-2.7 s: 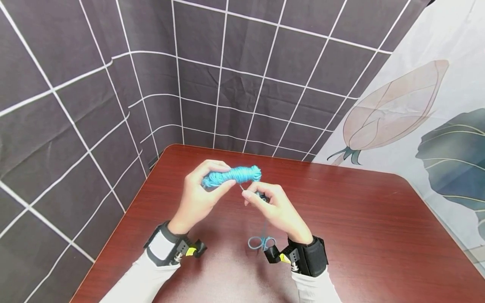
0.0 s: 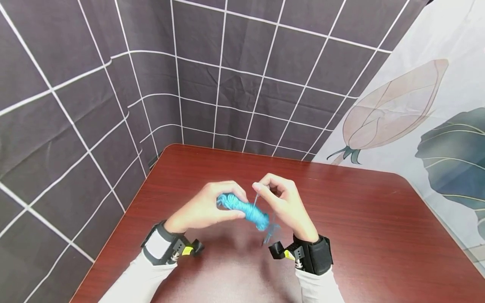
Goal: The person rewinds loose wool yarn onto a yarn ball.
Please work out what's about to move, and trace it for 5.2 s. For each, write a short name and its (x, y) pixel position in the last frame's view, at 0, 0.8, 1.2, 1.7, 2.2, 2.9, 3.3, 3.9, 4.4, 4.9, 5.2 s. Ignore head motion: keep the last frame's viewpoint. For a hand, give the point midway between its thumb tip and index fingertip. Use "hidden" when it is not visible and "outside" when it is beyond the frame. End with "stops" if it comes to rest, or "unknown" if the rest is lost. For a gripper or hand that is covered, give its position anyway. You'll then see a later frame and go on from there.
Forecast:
blue yarn skein: (244, 210) (232, 176) (245, 210) (237, 183) (239, 198) (237, 181) (233, 182) (239, 188) (231, 178) (245, 222) (239, 194)
left hand: (247, 208) (236, 179) (249, 209) (236, 186) (244, 198) (235, 182) (238, 184) (237, 190) (234, 181) (245, 220) (236, 194)
right hand: (258, 192) (247, 200) (257, 193) (247, 199) (256, 193) (248, 199) (250, 197) (251, 196) (248, 201) (262, 190) (255, 197)

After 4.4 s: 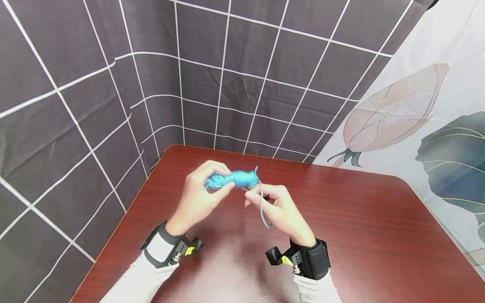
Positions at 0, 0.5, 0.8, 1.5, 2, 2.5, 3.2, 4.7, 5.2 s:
blue yarn skein: (233, 179) (246, 223) (240, 195) (239, 197) (240, 199) (230, 178) (244, 197) (248, 205) (243, 192)
left hand: (236, 182) (246, 221) (238, 195) (242, 197) (237, 198) (233, 179) (242, 197) (245, 201) (241, 190)
right hand: (250, 202) (264, 191) (256, 198) (259, 197) (256, 197) (252, 201) (254, 195) (260, 195) (261, 195)

